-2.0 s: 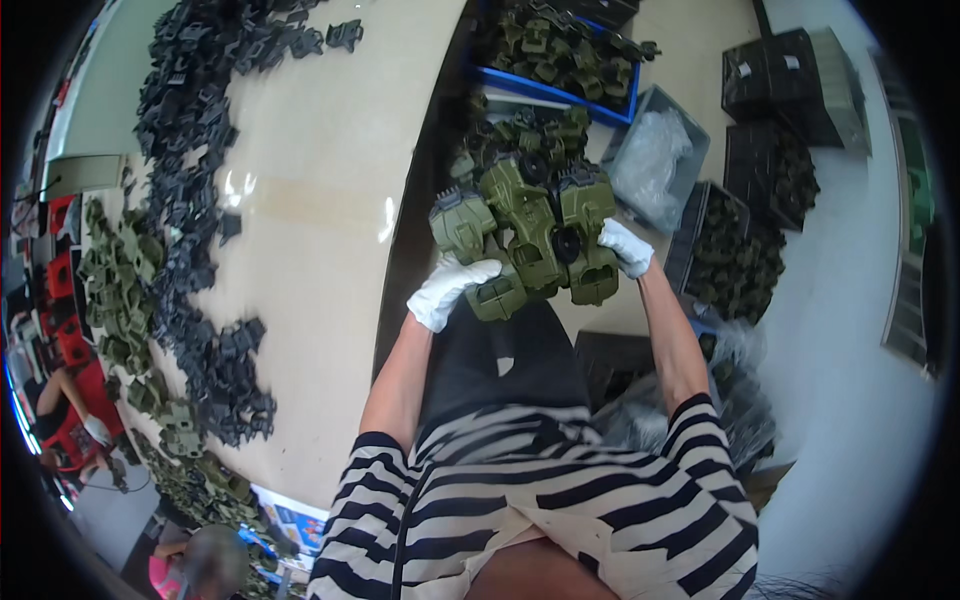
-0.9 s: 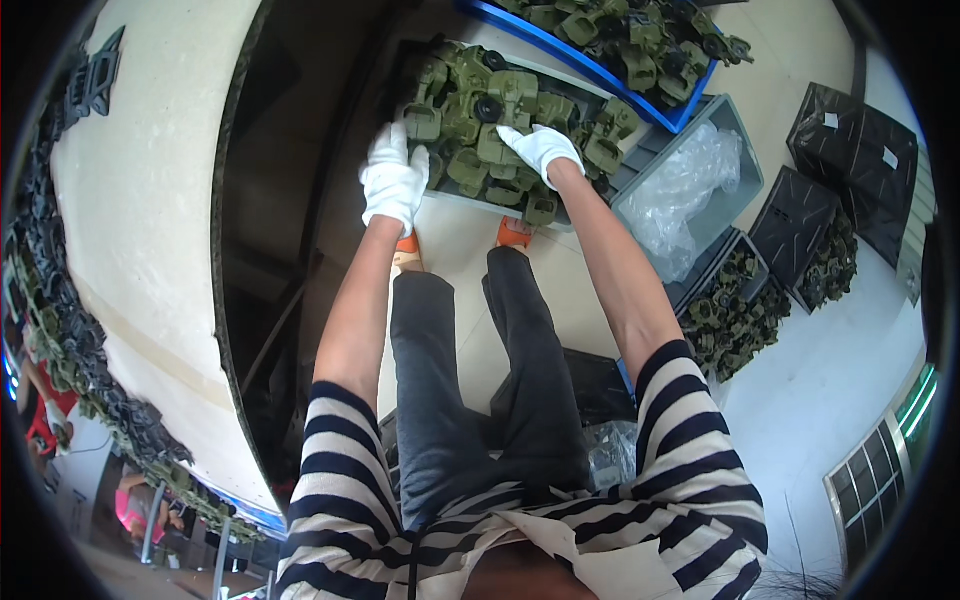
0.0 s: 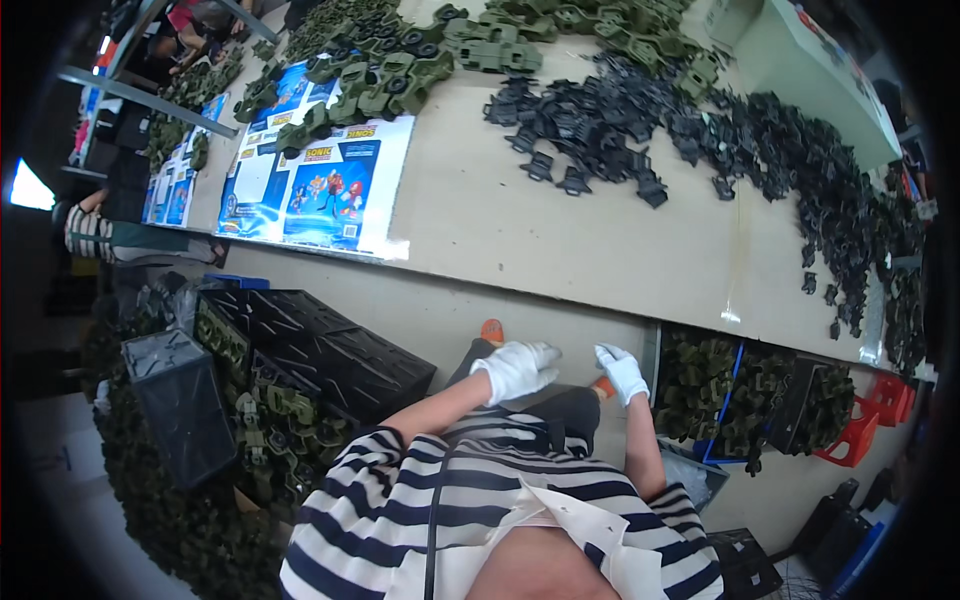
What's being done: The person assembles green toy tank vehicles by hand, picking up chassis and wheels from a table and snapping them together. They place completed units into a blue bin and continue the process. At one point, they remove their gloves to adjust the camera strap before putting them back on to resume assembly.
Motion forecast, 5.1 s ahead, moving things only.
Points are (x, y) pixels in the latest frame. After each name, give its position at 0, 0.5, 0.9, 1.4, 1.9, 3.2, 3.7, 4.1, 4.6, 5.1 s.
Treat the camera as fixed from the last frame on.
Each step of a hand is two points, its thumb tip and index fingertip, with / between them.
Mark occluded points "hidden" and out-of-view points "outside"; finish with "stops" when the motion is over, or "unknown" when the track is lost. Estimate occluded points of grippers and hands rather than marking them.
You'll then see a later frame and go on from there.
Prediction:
green toy vehicle: (425, 82) (425, 82) (425, 82) (423, 87) (428, 123) (470, 215) (472, 225) (442, 192) stops
green toy vehicle: (384, 90) (384, 90) (384, 90) (384, 90) (401, 138) (418, 135) stops
green toy vehicle: (348, 97) (348, 97) (348, 97) (348, 97) (372, 130) (380, 154) stops
green toy vehicle: (303, 129) (303, 129) (303, 129) (309, 110) (336, 135) (345, 164) stops
black plastic grille piece: hidden hidden hidden hidden hidden (540, 158) (531, 204) (499, 150) stops
left hand: (552, 372)/(550, 359) (393, 145)/(383, 136) (307, 146)/(302, 117) (314, 108)/(320, 91) (355, 143)/(353, 131) (482, 209)/(440, 166) (485, 213)/(456, 189) (464, 184)/(476, 155) stops
right hand: (595, 351)/(595, 349) (472, 190)/(483, 191) (443, 85)/(464, 94) (421, 79)/(443, 99) (426, 136)/(448, 140) (529, 170)/(547, 165) (522, 218)/(533, 194) (515, 152)/(505, 144) stops

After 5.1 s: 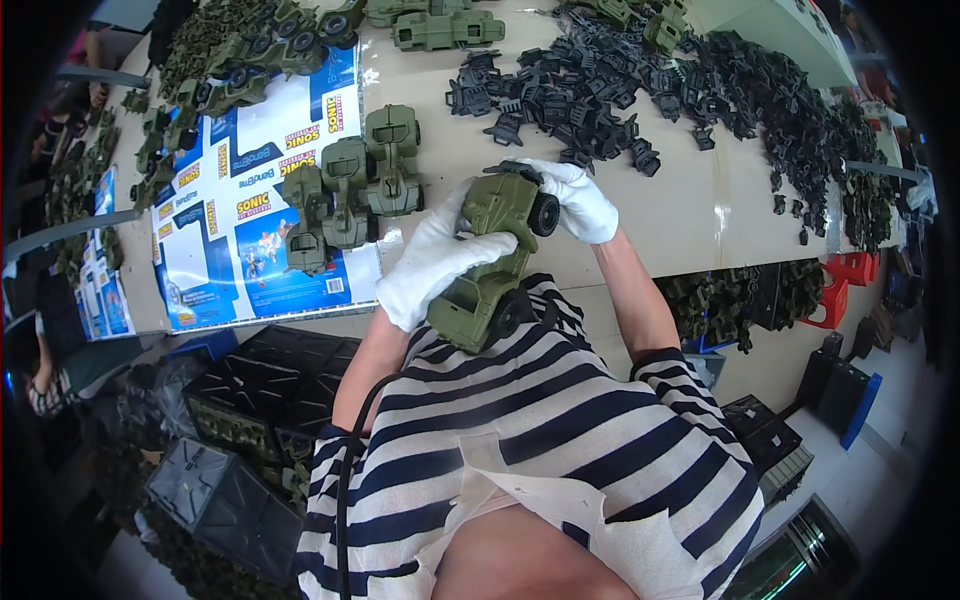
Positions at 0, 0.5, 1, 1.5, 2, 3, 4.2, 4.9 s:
green toy vehicle: (487, 258) (482, 257) (480, 254) (491, 218) stops
black plastic grille piece: (513, 169) (492, 170) hidden hidden hidden hidden hidden hidden
left hand: (510, 243)/(492, 185) (498, 231)/(447, 159) (469, 178)/(469, 167) (480, 173)/(456, 149) (410, 501)/(419, 474) (395, 173)/(413, 198) (543, 142)/(535, 179) (505, 180)/(553, 178)
right hand: (541, 181)/(513, 163) (494, 212)/(490, 161) (483, 170)/(485, 157) (517, 161)/(519, 152) (511, 454)/(509, 457) (430, 232)/(413, 184) (575, 239)/(569, 219) (546, 161)/(545, 188)

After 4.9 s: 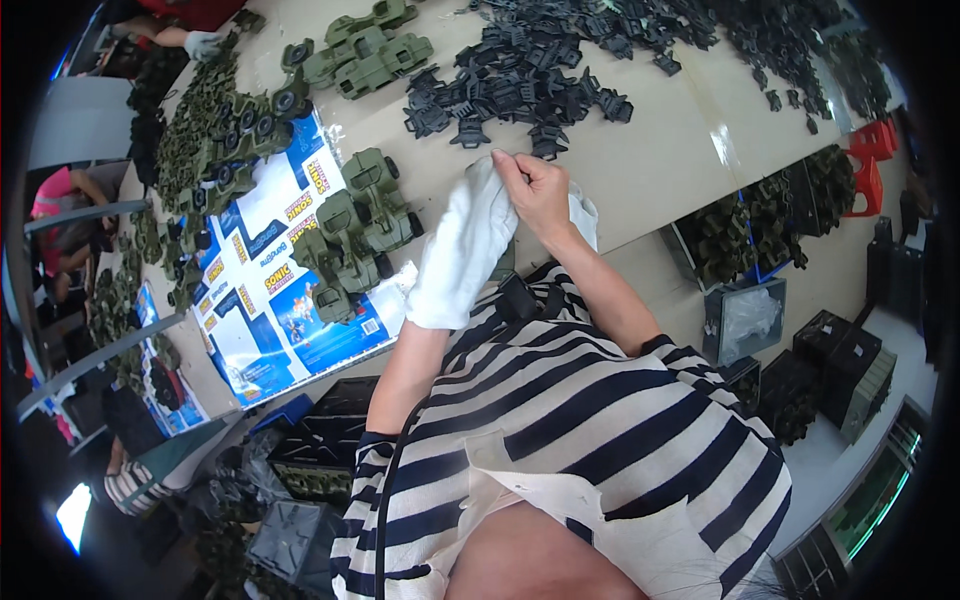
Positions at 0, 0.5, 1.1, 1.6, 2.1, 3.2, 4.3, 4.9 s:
left hand: (450, 185)/(508, 163) (480, 202)/(525, 189) (447, 511)/(457, 509) (436, 465)/(428, 457) (453, 478)/(429, 466) (451, 485)/(436, 455) (527, 222)/(523, 217) (551, 168)/(558, 174)
right hand: (500, 149)/(513, 174) (561, 121)/(563, 122) (505, 462)/(495, 488) (473, 453)/(452, 457) (467, 451)/(461, 443) (476, 460)/(461, 454) (593, 212)/(596, 206) (596, 191)/(590, 180)

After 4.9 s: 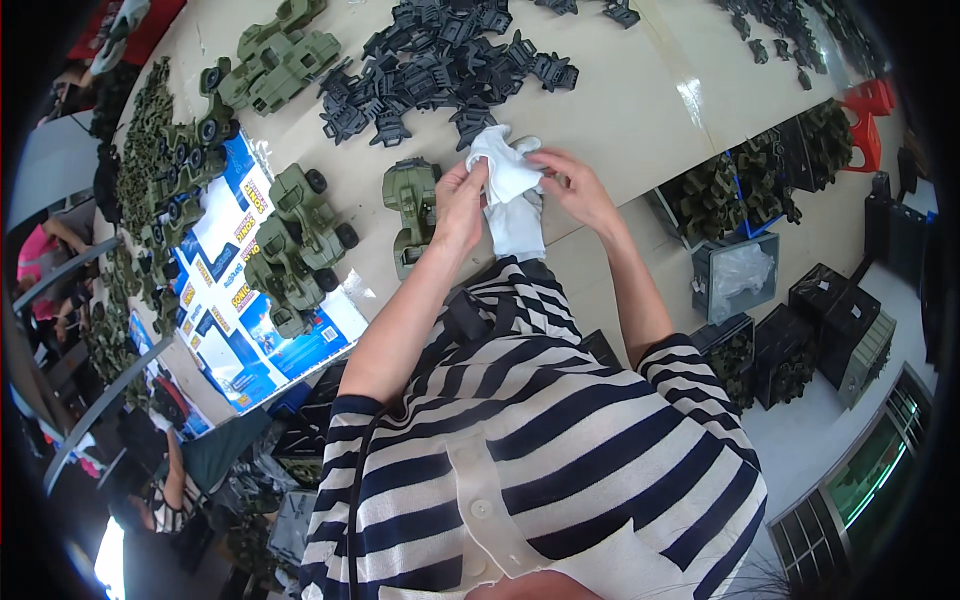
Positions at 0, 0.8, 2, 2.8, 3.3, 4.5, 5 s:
left hand: (482, 156)/(494, 159) (469, 174)/(472, 179) (360, 158)/(349, 125) (232, 204)/(278, 131) (217, 227)/(227, 192) (489, 231)/(491, 232) (449, 214)/(464, 222)
right hand: (541, 173)/(533, 161) (493, 202)/(488, 189) (341, 214)/(337, 176) (333, 274)/(328, 252) (351, 236)/(340, 247) (494, 204)/(488, 201) (491, 205)/(485, 194)

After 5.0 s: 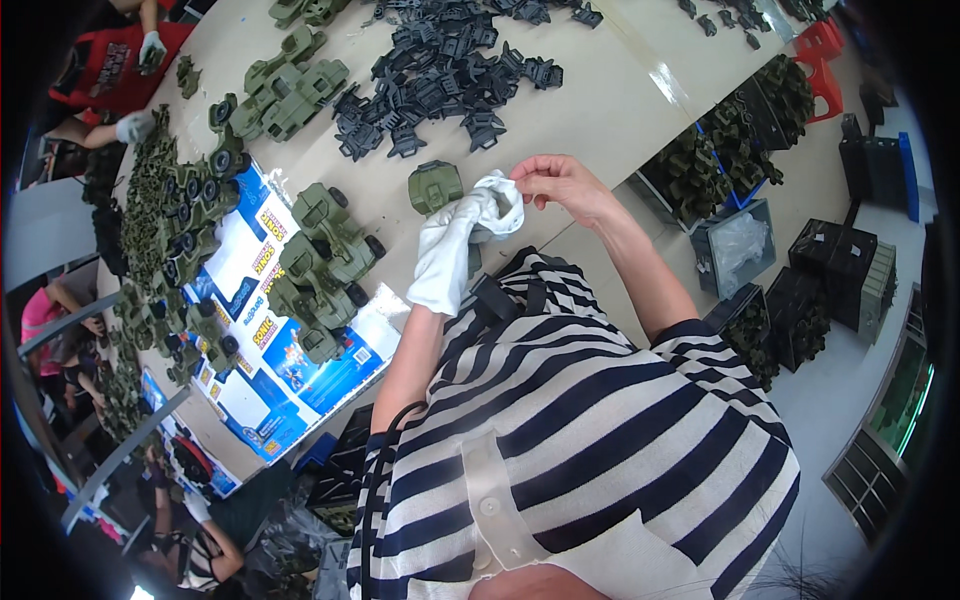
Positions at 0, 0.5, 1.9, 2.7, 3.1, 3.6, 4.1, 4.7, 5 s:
left hand: (478, 200)/(492, 207) (499, 215)/(500, 218) (513, 206)/(509, 208) (471, 183)/(452, 178) (496, 197)/(494, 190) (479, 196)/(475, 184) (520, 228)/(521, 222) (438, 202)/(462, 211) (477, 191)/(488, 222)
right hand: (514, 188)/(506, 181) (511, 199)/(499, 198) (437, 104)/(396, 110) (450, 178)/(441, 141) (426, 137)/(403, 156) (517, 68)/(440, 62) (416, 139)/(404, 98) (434, 187)/(357, 303) (430, 273)/(345, 360)

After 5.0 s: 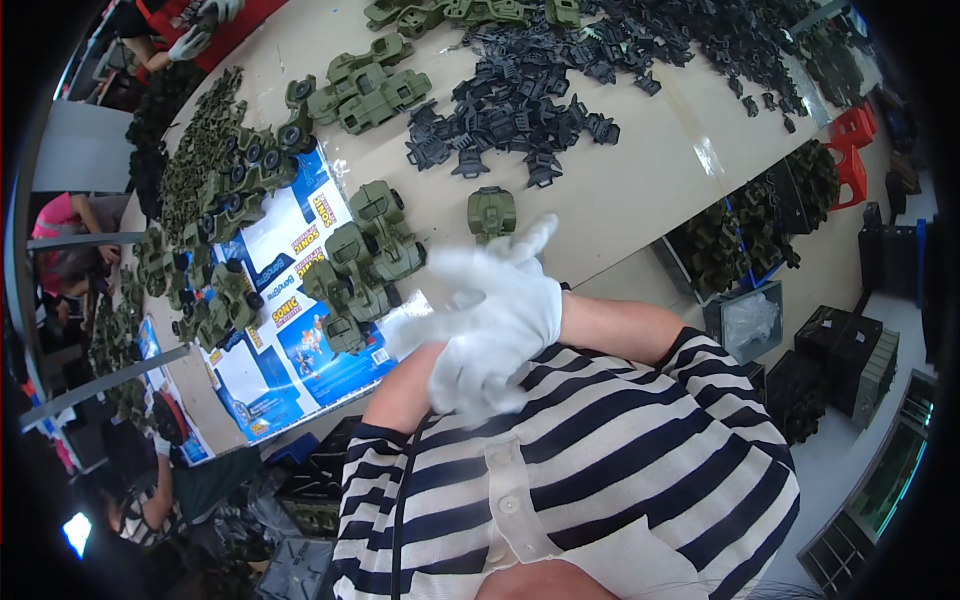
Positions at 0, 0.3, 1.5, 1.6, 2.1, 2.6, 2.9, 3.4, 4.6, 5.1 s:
green toy vehicle: (386, 229) (386, 229) (386, 229) (386, 229) (416, 254) (420, 277) (409, 276) (418, 304) (416, 308) (446, 318)
black plastic grille piece: (542, 168) (542, 168) (542, 168) (542, 168) (542, 168) (542, 168) (536, 174) (567, 199) (537, 192) (473, 222)
left hand: (537, 219)/(539, 249) (485, 218)/(506, 232) (490, 269)/(486, 288) (438, 250)/(434, 263) (431, 279)/(399, 251) (428, 298)/(426, 284) (408, 271)/(415, 284) (431, 296)/(405, 280) (439, 307)/(412, 258) (481, 310)/(447, 260)
right hand: (504, 266)/(393, 335) (426, 247)/(381, 313) (539, 198)/(550, 230) (564, 187)/(574, 220) (549, 168)/(571, 161) (550, 162)/(569, 162) (542, 173)/(553, 162) (614, 206)/(594, 179) (533, 214)/(522, 179) (492, 221)/(467, 211)

